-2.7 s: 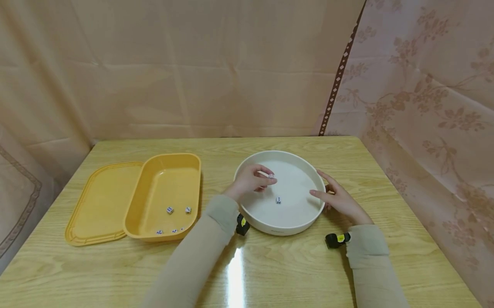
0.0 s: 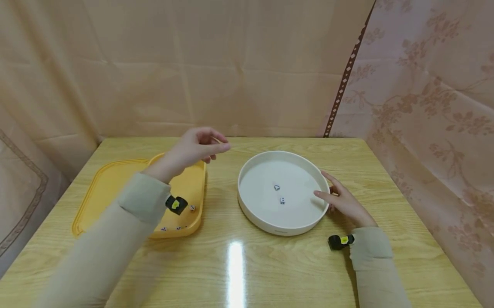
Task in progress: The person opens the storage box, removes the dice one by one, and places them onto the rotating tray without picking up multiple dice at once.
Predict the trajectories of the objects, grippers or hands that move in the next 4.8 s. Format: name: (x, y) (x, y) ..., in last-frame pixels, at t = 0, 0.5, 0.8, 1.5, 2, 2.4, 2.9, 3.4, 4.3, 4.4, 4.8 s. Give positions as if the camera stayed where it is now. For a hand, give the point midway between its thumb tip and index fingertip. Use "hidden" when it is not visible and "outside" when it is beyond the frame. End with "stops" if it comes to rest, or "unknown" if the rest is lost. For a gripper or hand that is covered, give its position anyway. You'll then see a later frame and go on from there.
small white die: (192, 207) (192, 207) (192, 207) (192, 207) (192, 207) (192, 207) (193, 207) (195, 201) (195, 183) (196, 181) (200, 175)
left hand: (229, 146) (209, 168) (201, 177) (198, 188) (198, 200) (196, 207) (195, 210) (196, 205) (197, 185) (197, 183) (202, 178)

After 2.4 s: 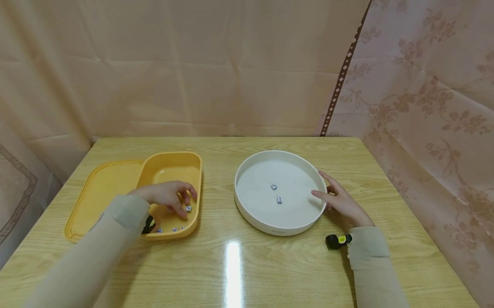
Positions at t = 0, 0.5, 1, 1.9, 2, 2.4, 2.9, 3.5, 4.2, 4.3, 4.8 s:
small white die: (188, 208) (189, 208) (191, 202) (190, 184) (192, 181) (196, 175) (207, 165) (224, 154) (245, 159) (247, 160) (261, 168)
left hand: (192, 208) (191, 211) (192, 205) (192, 186) (193, 183) (198, 179) (208, 167) (227, 156) (248, 161) (250, 162) (264, 170)

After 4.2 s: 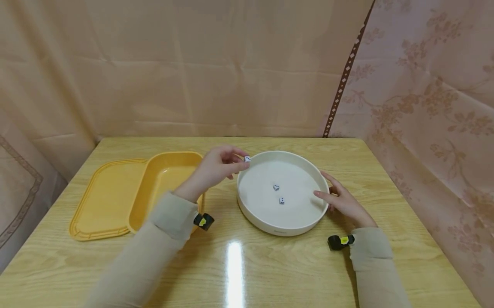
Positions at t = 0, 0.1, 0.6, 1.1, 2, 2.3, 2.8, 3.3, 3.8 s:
small white die: (248, 159) (250, 160) (264, 169) (270, 178) (274, 188) (274, 189) (274, 194) stops
left hand: (250, 161) (253, 163) (266, 171) (272, 180) (276, 190) (276, 191) (277, 197) stops

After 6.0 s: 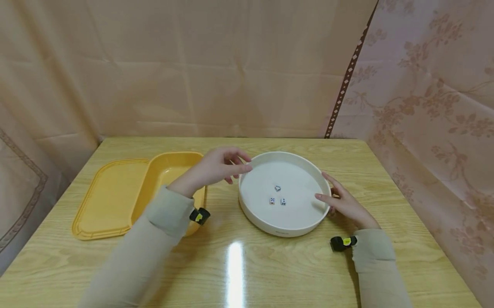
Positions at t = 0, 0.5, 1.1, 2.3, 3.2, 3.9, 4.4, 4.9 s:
left hand: (252, 166) (233, 164) (212, 168) (195, 182) (188, 190) (181, 190) (180, 195) (179, 205)

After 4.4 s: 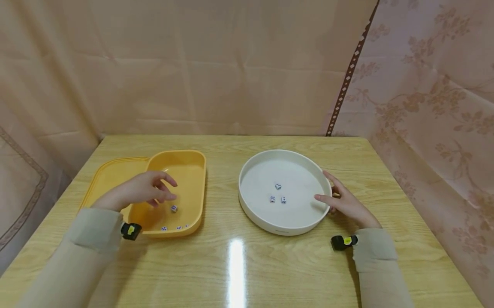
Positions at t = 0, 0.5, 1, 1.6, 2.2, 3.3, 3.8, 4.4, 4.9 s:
small white die: (174, 208) (174, 208) (174, 208) (171, 209) (173, 205) (179, 189) (190, 184) (203, 171) (218, 167)
left hand: (178, 193) (177, 203) (177, 205) (176, 210) (177, 209) (183, 191) (193, 187) (206, 174) (220, 170)

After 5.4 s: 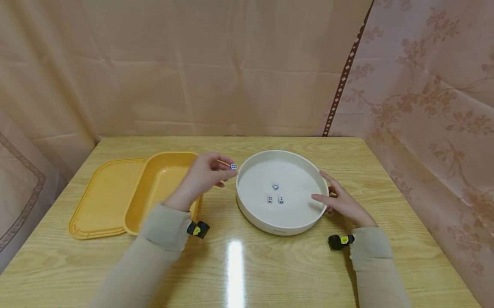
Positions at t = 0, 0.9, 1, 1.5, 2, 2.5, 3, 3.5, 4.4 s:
small white die: (234, 167) (257, 178) (259, 180) (262, 185) (262, 187) (264, 195) (258, 197) stops
left hand: (237, 169) (260, 181) (261, 182) (265, 186) (264, 190) (264, 190) (266, 188) (268, 181) (236, 179)

